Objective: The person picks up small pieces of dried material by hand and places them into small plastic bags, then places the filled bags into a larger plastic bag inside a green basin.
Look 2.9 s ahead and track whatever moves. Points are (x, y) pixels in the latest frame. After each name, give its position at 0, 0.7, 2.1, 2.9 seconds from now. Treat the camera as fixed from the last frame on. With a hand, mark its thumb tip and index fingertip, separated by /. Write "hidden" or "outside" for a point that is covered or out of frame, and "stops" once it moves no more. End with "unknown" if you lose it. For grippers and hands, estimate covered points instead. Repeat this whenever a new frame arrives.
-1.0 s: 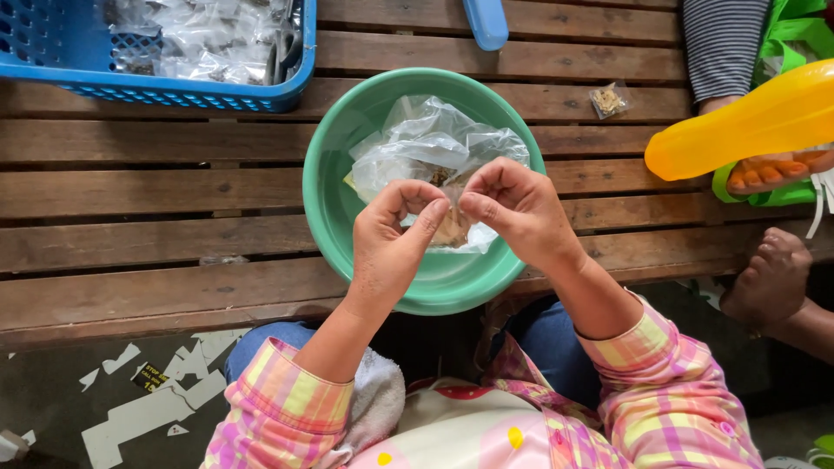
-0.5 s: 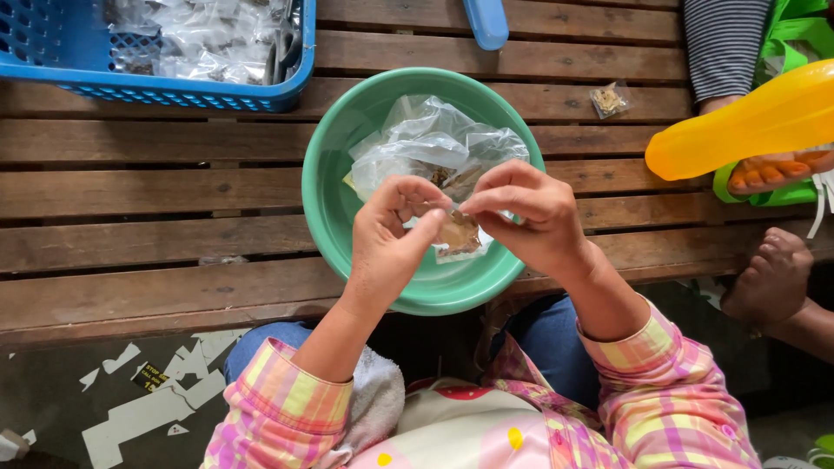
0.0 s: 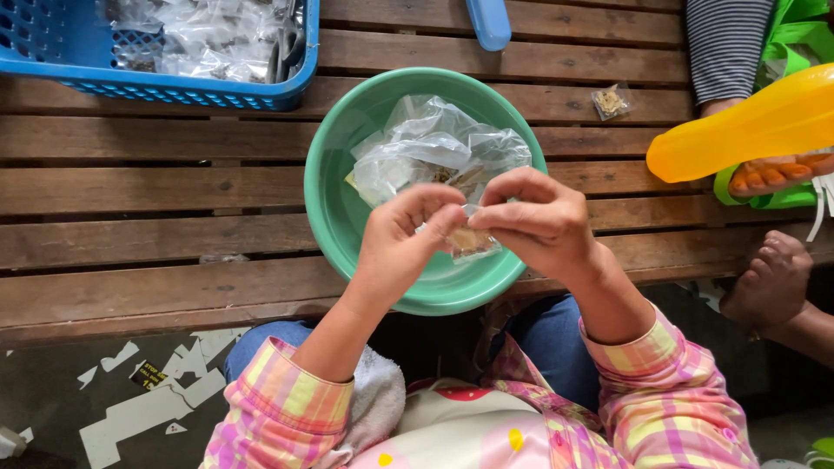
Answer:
small clear plastic packet of dried material: (469, 236) (473, 227) (567, 165) (579, 66)
left hand: (458, 209)/(462, 196) (463, 211)/(463, 204) (410, 206)/(420, 196) (393, 173)/(407, 183)
right hand: (478, 215)/(475, 227) (486, 215)/(481, 192) (653, 99)/(599, 142) (590, 40)/(581, 35)

